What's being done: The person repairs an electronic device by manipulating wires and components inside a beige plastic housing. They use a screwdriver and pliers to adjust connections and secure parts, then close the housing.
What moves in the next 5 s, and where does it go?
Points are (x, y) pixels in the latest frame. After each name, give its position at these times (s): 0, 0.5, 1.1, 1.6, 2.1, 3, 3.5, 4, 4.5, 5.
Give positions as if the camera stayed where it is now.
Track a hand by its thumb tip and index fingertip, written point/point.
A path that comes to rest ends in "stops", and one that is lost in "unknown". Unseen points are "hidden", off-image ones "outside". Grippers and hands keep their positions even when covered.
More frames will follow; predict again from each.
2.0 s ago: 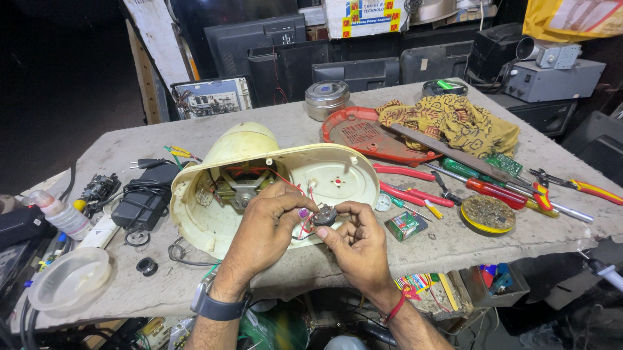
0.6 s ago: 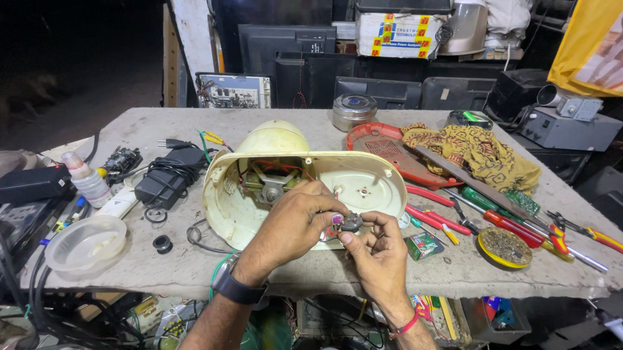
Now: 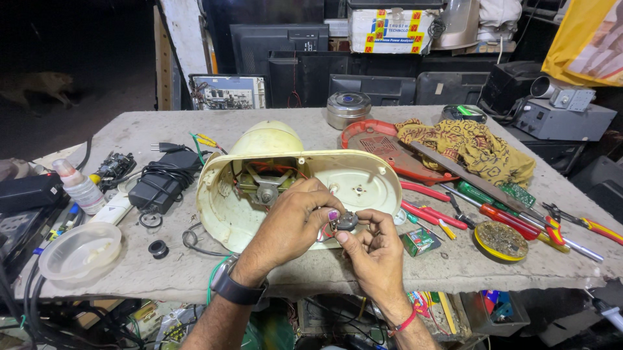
black power cable: (220, 255) (220, 255) (220, 255) (221, 254) (252, 247) (257, 247) (258, 247) (257, 243) (261, 245) (263, 247)
left hand: (332, 215)/(338, 212) (334, 215)/(341, 212) (339, 221)/(348, 218) (339, 223)/(348, 222) (356, 275)/(347, 253) (344, 225)/(342, 207) (343, 220)/(349, 203) (346, 218)/(351, 202) (346, 218)/(350, 200) (345, 220)/(345, 197)
right hand: (342, 235)/(357, 216) (342, 234)/(357, 216) (344, 241)/(357, 220) (357, 232)/(357, 229) (365, 226)/(360, 229) (366, 223)/(366, 225) (367, 225)/(370, 227) (371, 231)/(373, 230) (371, 237)/(373, 230) (363, 233)/(364, 223)

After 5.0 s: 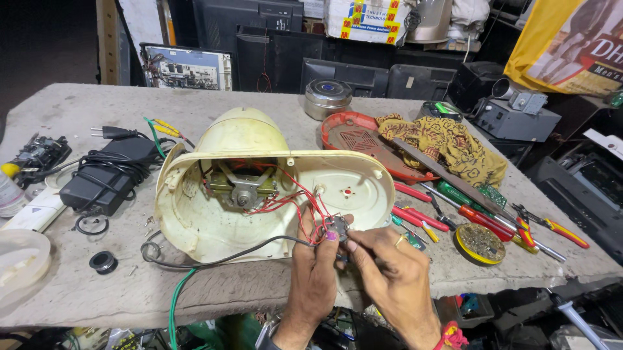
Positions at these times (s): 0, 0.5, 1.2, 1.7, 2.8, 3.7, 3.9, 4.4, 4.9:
left hand: (332, 232)/(331, 204) (339, 235)/(336, 204) (335, 236)/(337, 211) (337, 234)/(334, 207) (333, 234)/(328, 200) (335, 230)/(312, 195) stops
right hand: (353, 249)/(355, 237) (359, 251)/(357, 235) (352, 245)/(352, 232) (341, 230)/(348, 217) (363, 246)/(351, 233) (344, 224)/(340, 215) (340, 224)/(341, 211) (346, 224)/(354, 217) (354, 242)/(350, 230)

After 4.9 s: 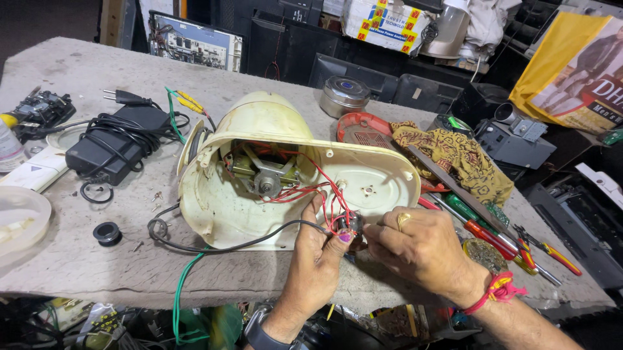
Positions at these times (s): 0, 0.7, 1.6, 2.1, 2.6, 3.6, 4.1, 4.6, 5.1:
right hand: (372, 246)/(370, 233) (366, 250)/(366, 236) (368, 237)/(369, 227) (371, 242)/(369, 226) (369, 245)/(371, 228) (362, 250)/(369, 241) (391, 239)/(388, 230) (372, 241)/(367, 231) (366, 240)/(372, 232)

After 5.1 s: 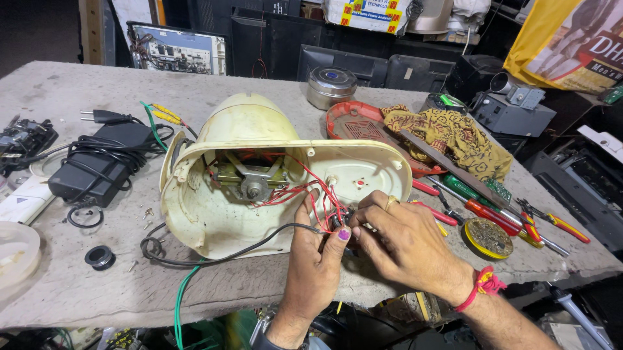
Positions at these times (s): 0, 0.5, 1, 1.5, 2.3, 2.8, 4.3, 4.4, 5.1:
soldering iron with pale blue handle: (566, 300) (566, 300) (562, 297) (584, 298) (442, 296) (440, 296) (449, 292) (445, 291) (614, 327)
black power cable: (238, 254) (239, 256) (243, 254) (239, 256) (241, 251) (240, 250) (238, 253) (238, 253) (220, 265)
left hand: (346, 228)/(324, 190) (344, 224)/(343, 204) (345, 223)/(350, 218) (345, 227)/(353, 226) (346, 227)/(353, 224) (348, 227)/(355, 223) (339, 226)/(354, 225) (338, 227)/(353, 225) (324, 225)/(331, 211)
right hand: (356, 234)/(362, 224) (425, 276)/(429, 249) (588, 301)/(557, 297) (539, 284)/(515, 285) (449, 307)/(444, 305) (461, 293)/(439, 298) (453, 307)/(454, 292) (452, 306)/(457, 291) outside/(612, 301)

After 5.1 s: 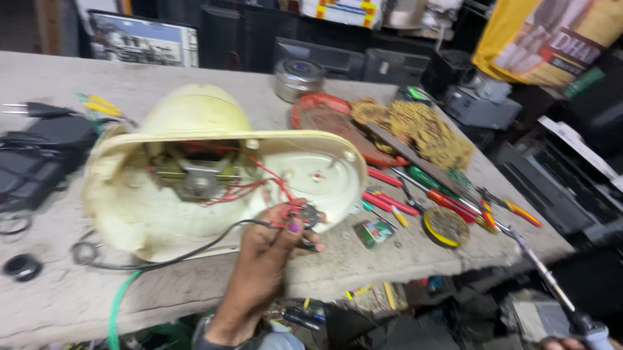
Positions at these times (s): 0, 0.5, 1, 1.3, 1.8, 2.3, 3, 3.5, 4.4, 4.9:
black rotary switch with red wires: (308, 215) (296, 210) (320, 222) (321, 219) (325, 219) (323, 224) (327, 218) (332, 214) (328, 202) (332, 199)
soldering iron with pale blue handle: (587, 328) (588, 331) (557, 313) (542, 304) stops
black power cable: (187, 256) (185, 248) (215, 247) (212, 248) (211, 249) (208, 252) (211, 249) (213, 246) (203, 259) (203, 259)
left hand: (297, 218)/(307, 204) (295, 221)/(291, 196) (318, 229)/(317, 212) (318, 231)/(313, 200) (316, 231)/(308, 198) (320, 234)/(310, 205) (322, 237)/(317, 211) (320, 237)/(321, 211) (339, 233)/(324, 175) (342, 224)/(325, 176)
right hand: (609, 307)/(590, 303) outside unknown

